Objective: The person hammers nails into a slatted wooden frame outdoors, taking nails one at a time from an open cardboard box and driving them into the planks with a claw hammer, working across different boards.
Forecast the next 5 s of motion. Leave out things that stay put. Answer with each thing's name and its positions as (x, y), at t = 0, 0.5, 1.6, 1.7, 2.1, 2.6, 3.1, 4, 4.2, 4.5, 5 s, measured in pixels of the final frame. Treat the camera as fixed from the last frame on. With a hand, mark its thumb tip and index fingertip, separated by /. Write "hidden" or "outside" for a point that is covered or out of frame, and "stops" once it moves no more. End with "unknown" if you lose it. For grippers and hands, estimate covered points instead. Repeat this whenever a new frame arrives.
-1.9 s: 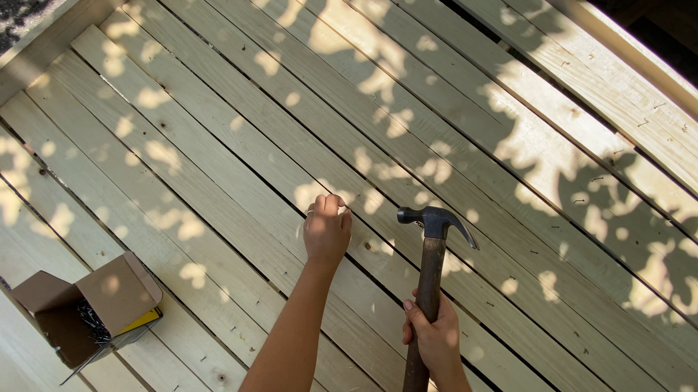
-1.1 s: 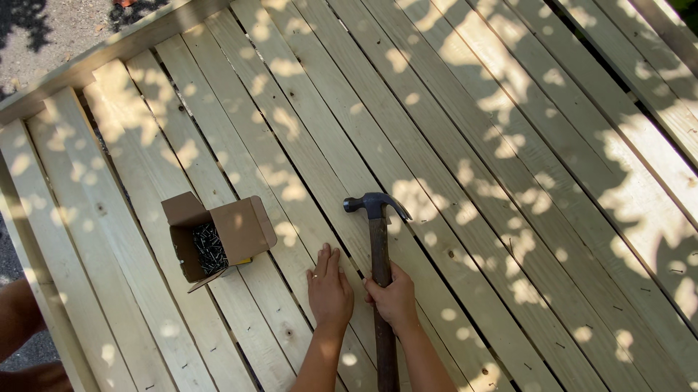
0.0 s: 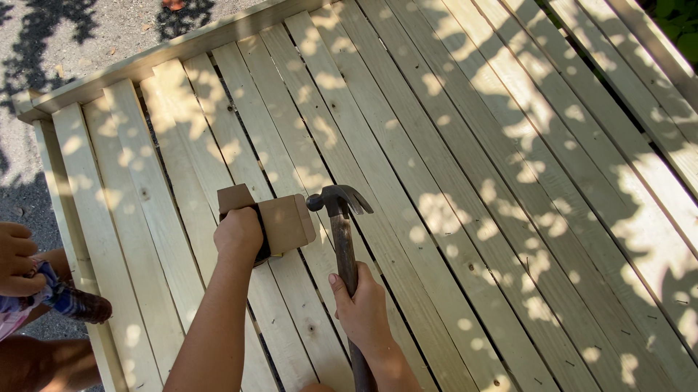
claw hammer with wooden handle: (347, 261) (467, 275) (507, 288) (507, 288) (508, 288) (510, 286) (510, 288) (521, 268) (509, 268) (527, 264) (513, 264)
small metal nail: hidden (383, 214) (464, 200) (466, 200) (466, 202) (468, 203) (467, 207) (475, 210) stops
left hand: (248, 225)/(249, 226) (387, 213)/(390, 207) (463, 204)/(454, 203) (464, 203)/(456, 203) (461, 203)/(458, 205) (461, 205)/(458, 205) (460, 208)/(458, 207) (468, 213)/(466, 213) (466, 213)/(466, 212) (469, 241)/(466, 197) (459, 246)/(468, 187)
right hand: (331, 275)/(339, 278) (439, 284)/(443, 293) (465, 290)/(466, 295) (464, 290)/(466, 295) (465, 290)/(466, 295) (466, 289)/(469, 295) (467, 289)/(469, 295) (481, 280)/(492, 284) (477, 280)/(487, 284) (487, 281)/(501, 283) (481, 278)/(495, 281)

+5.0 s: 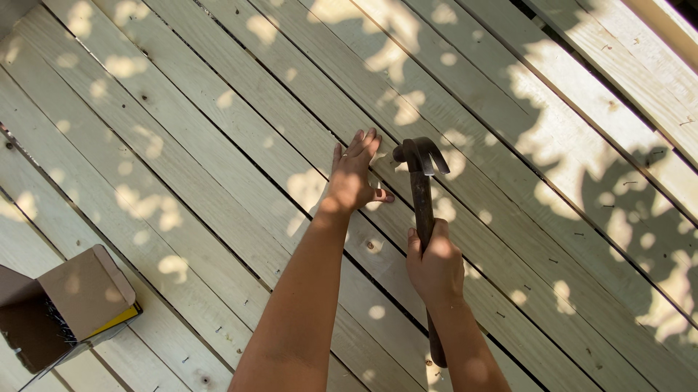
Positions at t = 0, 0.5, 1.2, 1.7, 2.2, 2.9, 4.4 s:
claw hammer with wooden handle: (424, 223) (440, 224) (453, 251) stops
left hand: (388, 204)/(380, 136) (391, 205)/(381, 136) (394, 202)/(388, 164) (327, 239)/(310, 217) (328, 255)/(304, 228) (332, 252)/(309, 226) (335, 252)/(313, 225)
right hand: (411, 237)/(427, 234) (428, 243)/(450, 236) (377, 275)/(391, 245) (387, 262)/(402, 235) (388, 263)/(404, 236) (393, 260)/(408, 233) (396, 260)/(411, 233)

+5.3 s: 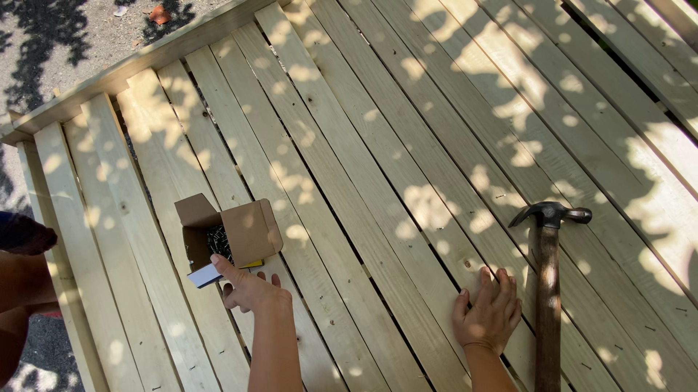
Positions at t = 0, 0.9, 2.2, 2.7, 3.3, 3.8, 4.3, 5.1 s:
claw hammer with wooden handle: (549, 285) (549, 285) (549, 285) (549, 285) (528, 274) (608, 221) (626, 215) (626, 215)
open cardboard box of nails: (227, 242) (334, 189) (471, 94) (471, 94) (471, 94) (471, 94) (471, 94) (459, 116)
left hand: (225, 258)/(233, 287) (314, 216)/(311, 210) (430, 242)/(432, 216) (451, 260)/(464, 242) (441, 254)/(455, 232) (442, 256)/(456, 233) (445, 256)/(461, 234) (431, 201)/(419, 206)
right hand: (465, 291)/(486, 268) (443, 298)/(464, 275) (426, 299)/(448, 275) (423, 300)/(446, 282) (477, 273)/(505, 270) (566, 207)/(590, 201) (496, 216)/(526, 197) (490, 244)/(514, 225)

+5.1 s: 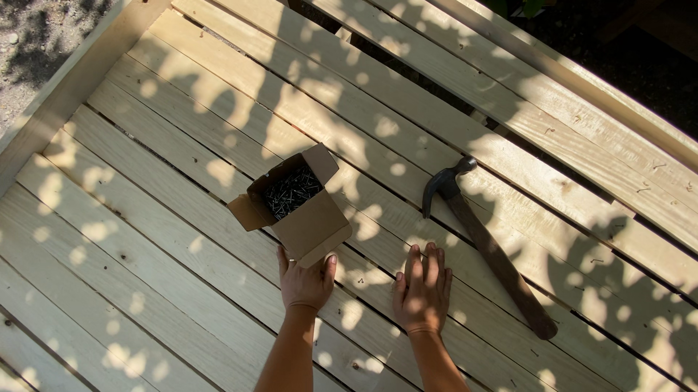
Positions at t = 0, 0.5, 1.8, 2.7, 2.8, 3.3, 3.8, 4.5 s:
open cardboard box of nails: (297, 207) (295, 235) (291, 217) (296, 214) (297, 212) (298, 219) (300, 218) (299, 205)
left hand: (332, 256)/(327, 257) (327, 287)/(321, 273) (324, 267)/(316, 244) (329, 262)/(320, 251) (331, 263)/(323, 251) (334, 266)/(328, 258) (336, 265)/(328, 259) (335, 256)/(324, 244)
right hand: (402, 274)/(416, 246) (402, 299)/(419, 271) (395, 286)/(410, 257) (400, 284)/(413, 253) (402, 285)/(416, 254) (405, 286)/(420, 257) (405, 287)/(419, 257) (420, 265)/(437, 242)

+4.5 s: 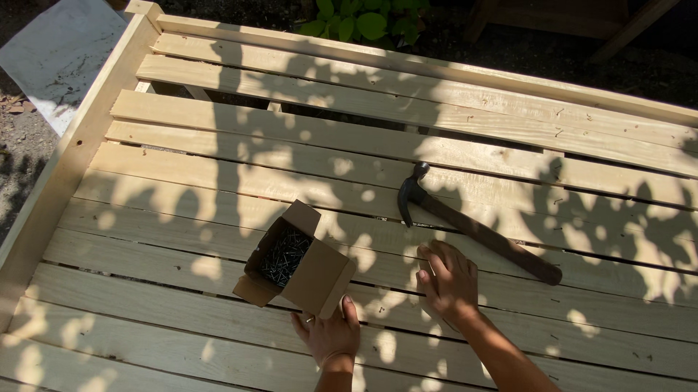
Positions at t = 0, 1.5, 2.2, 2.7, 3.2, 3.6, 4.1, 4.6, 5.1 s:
claw hammer with wooden handle: (471, 229) (390, 265) (415, 261) (415, 266) stops
small metal nail: hidden hidden hidden (305, 235) (370, 243) (372, 251) (373, 249) (375, 248) (379, 249)
left hand: (346, 299)/(330, 294) (286, 231)/(288, 233) (288, 225)/(291, 230) (317, 236)/(318, 235) (376, 246)/(374, 243) (372, 253)/(373, 249) (374, 254)/(375, 251) (373, 249)/(375, 248) (378, 255)/(380, 251)
right hand: (424, 271)/(429, 243) (375, 260)/(397, 261) (404, 263)/(427, 255) (400, 265)/(424, 257) (398, 267)/(420, 258) stops

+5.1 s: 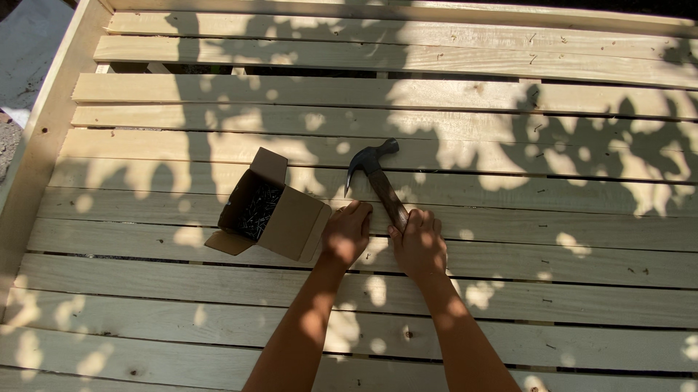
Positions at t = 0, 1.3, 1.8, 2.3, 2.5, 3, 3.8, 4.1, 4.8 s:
claw hammer with wooden handle: (400, 217) (418, 260) (412, 267) (409, 266) (422, 262) (408, 264) (382, 231) (349, 233) (405, 245)
left hand: (368, 215)/(370, 211) (374, 225)/(373, 223) (376, 223)/(376, 219) (359, 223)/(366, 209) (357, 222)/(366, 207) (359, 217)/(364, 202) (304, 224)/(315, 220) (283, 195)/(287, 196) (281, 177)/(275, 177)
right hand: (389, 228)/(413, 216) (409, 272)/(417, 279) (405, 277)/(415, 286) (403, 276)/(412, 285) (414, 276)/(420, 284) (402, 275)/(413, 284) (373, 236)/(370, 249) (337, 241)/(342, 253) (396, 246)/(387, 260)

